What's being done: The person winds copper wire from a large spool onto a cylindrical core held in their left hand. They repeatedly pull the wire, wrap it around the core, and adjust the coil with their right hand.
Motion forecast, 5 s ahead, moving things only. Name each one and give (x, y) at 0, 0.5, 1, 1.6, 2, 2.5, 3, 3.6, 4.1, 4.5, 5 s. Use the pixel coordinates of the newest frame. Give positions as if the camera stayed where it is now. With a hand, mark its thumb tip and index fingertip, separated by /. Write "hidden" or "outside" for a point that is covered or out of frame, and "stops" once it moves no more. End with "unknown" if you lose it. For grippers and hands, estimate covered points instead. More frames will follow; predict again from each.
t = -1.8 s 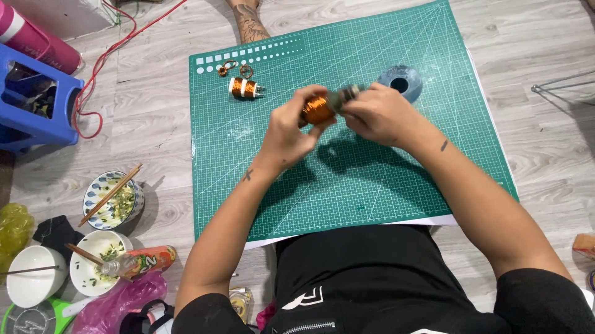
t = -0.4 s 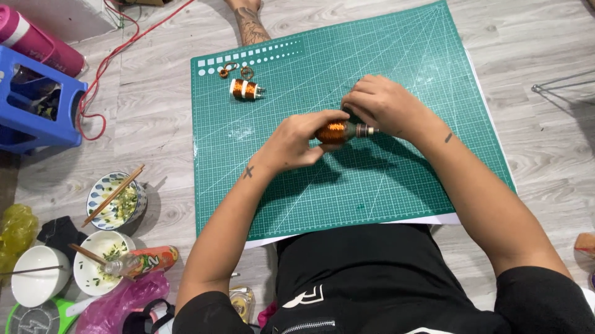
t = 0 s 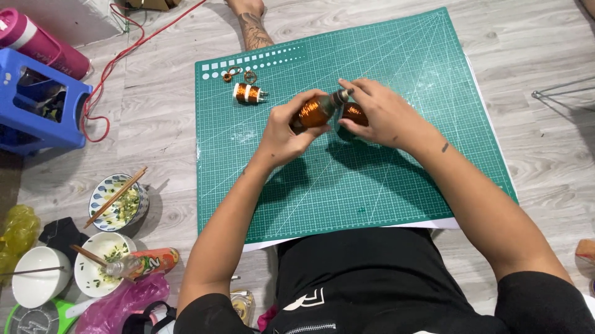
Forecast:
cylindrical core wound with copper wire: (314, 112) (278, 83) (276, 80) (276, 80) (247, 73) (253, 72) (237, 67) (231, 65) (225, 66) (226, 66) (216, 66)
large blue spool of copper wire: (354, 115) (348, 122) (351, 113) (337, 140) (350, 103) (386, 71) (380, 74) (389, 67) (383, 75) (384, 78) (390, 68)
left hand: (331, 127)/(328, 91) (295, 89)/(285, 67) (282, 81)/(285, 86) (284, 84)/(285, 88) (250, 74)/(255, 76) (260, 76)/(262, 76) (241, 69)/(247, 71) (237, 67)/(242, 69) (227, 66)/(235, 67) (228, 67)/(235, 68) (217, 66)/(225, 67)
right hand: (344, 123)/(343, 83) (347, 138)/(334, 111) (356, 128)/(337, 96) (344, 152)/(316, 108) (342, 118)/(340, 60) (366, 82)/(388, 27) (364, 91)/(396, 19) (372, 73)/(380, 63) (365, 81)/(375, 72) (366, 79)/(373, 61) (373, 74)/(387, 55)

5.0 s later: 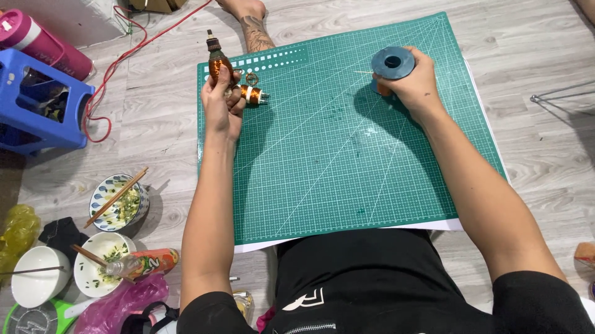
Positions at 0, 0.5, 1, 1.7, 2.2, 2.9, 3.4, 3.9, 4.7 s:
cylindrical core wound with copper wire: (219, 68) (203, 72) (195, 70) (183, 75) (178, 78) (163, 83) (164, 79) (234, 72) (308, 109)
large blue spool of copper wire: (390, 71) (377, 82) (384, 69) (381, 75) (380, 85) (378, 79) (389, 68) stops
left hand: (221, 68)/(228, 69) (204, 70)/(209, 71) (197, 68)/(202, 71) (181, 71)/(190, 74) (178, 71)/(184, 78) (161, 79)/(173, 83) (165, 74)/(172, 77) (244, 76)/(243, 67) (312, 124)/(306, 97)
right hand: (374, 77)/(387, 59) (364, 104)/(367, 82) (370, 84)/(377, 64) (367, 82)/(373, 68) (368, 98)/(370, 82) (371, 102)/(377, 54) (379, 83)/(390, 31) (371, 96)/(381, 35) (335, 129)/(328, 132)

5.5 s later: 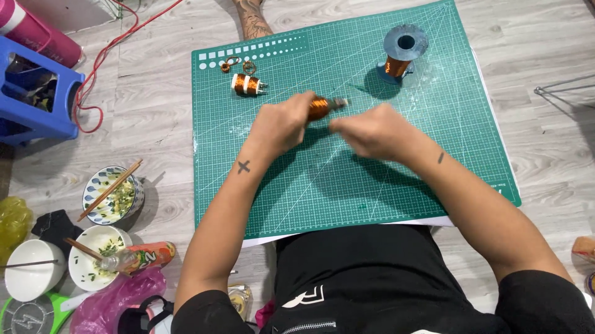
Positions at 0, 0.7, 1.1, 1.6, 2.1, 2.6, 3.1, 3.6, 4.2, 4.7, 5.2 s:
cylindrical core wound with copper wire: (318, 108) (331, 122) (331, 117) (333, 133) (312, 100) (289, 84) (275, 80) (254, 72) (226, 63) (197, 63) (190, 65)
large blue spool of copper wire: (400, 57) (400, 57) (400, 57) (377, 141) (374, 131) (370, 123) (375, 120) (396, 80) (397, 77) (391, 78) (395, 74)
left hand: (307, 114)/(312, 92) (321, 121)/(324, 106) (329, 118)/(330, 97) (321, 134)/(327, 117) (330, 111)/(320, 79) (306, 91)/(303, 83) (293, 80)/(286, 78) (273, 73)/(267, 72) (244, 60)/(242, 66) (213, 57)/(211, 62) (207, 59)/(204, 63)
right hand: (344, 122)/(330, 124) (357, 104)/(352, 108) (354, 111)/(349, 107) (353, 94)/(344, 96) (349, 111)/(348, 115) (356, 131)/(358, 112) (377, 145)/(360, 97) (383, 109)/(401, 33) (382, 98)/(421, 17) (381, 107)/(425, 18) (381, 95)/(432, 16)

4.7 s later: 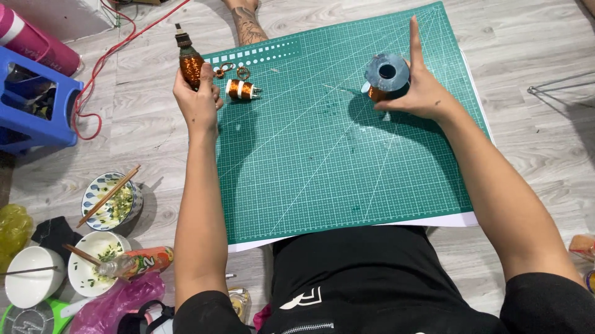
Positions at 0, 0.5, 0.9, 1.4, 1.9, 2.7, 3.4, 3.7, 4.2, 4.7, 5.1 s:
cylindrical core wound with copper wire: (192, 68) (185, 70) (181, 70) (168, 62) (71, 25) (120, 38) (138, 60) (92, 71) (86, 73) (318, 96) (314, 104)
large blue spool of copper wire: (383, 80) (388, 75) (386, 75) (379, 80) (371, 70) (367, 45) (395, 51) stops
left hand: (208, 61)/(206, 66) (201, 64)/(199, 67) (197, 64)/(195, 68) (186, 56)/(184, 59) (90, 13)/(71, 3) (143, 37)/(139, 36) (154, 59)/(155, 55) (104, 67)/(108, 72) (101, 67)/(99, 70) (331, 111)/(327, 91) (320, 121)/(311, 101)
right hand: (374, 108)/(415, 20) (375, 97)/(422, 18) (373, 105)/(410, 21) (372, 74)/(386, 71) (359, 54)/(383, 76) (369, 9)/(392, 42) (359, 178)/(349, 174) (414, 144)/(410, 141) (427, 110)/(419, 84) (333, 116)/(316, 103) (337, 119)/(335, 120)

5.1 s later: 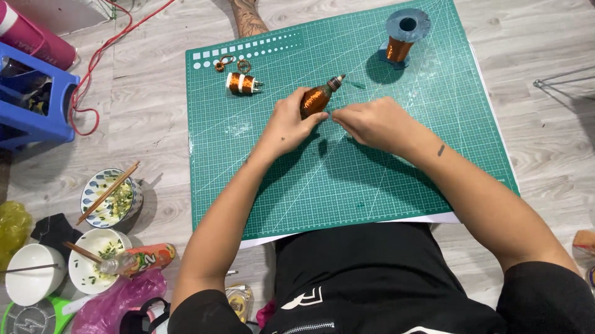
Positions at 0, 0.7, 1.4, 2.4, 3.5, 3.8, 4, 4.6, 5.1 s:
cylindrical core wound with copper wire: (316, 99) (305, 94) (298, 91) (308, 96) (350, 140) (317, 100) (307, 90) (318, 109) (343, 136)
left hand: (323, 117)/(314, 96) (305, 102)/(297, 83) (306, 105)/(288, 82) (296, 104)/(295, 94) (337, 129)/(335, 132) (317, 109)/(301, 101) (316, 101)/(293, 91) (313, 127)/(308, 103) (336, 141)/(344, 107)
right hand: (340, 115)/(338, 116) (336, 137)/(324, 139) (340, 129)/(328, 134) (334, 135)/(332, 140) (350, 108)/(342, 114) (340, 123)/(333, 122) (335, 121)/(335, 120) (339, 114)/(339, 117) (357, 93)/(352, 99)

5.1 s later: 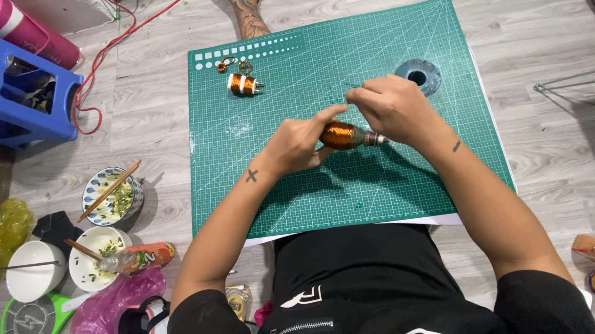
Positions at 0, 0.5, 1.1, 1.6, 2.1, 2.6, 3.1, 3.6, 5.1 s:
cylindrical core wound with copper wire: (342, 135) (301, 91) (341, 132) (335, 130) (320, 106) (307, 93) (283, 79) (265, 73) (244, 64)
large blue spool of copper wire: (415, 83) (415, 83) (415, 83) (395, 90) (378, 97) (364, 103) (362, 96) (362, 88) (374, 76)
left hand: (336, 140)/(343, 106) (309, 103)/(298, 73) (327, 137)/(335, 115) (342, 145)/(344, 109) (333, 122)/(328, 98) (323, 105)/(316, 92) (301, 87)/(296, 84) (283, 80)/(279, 81) (260, 68)/(259, 72)
right hand: (356, 92)/(351, 98) (339, 114)/(344, 117) (345, 107)/(351, 111) (351, 107)/(357, 112) (345, 113)/(349, 109) (355, 113)/(374, 97) (360, 111)/(344, 81) (358, 98)/(347, 70) (356, 84)/(367, 67)

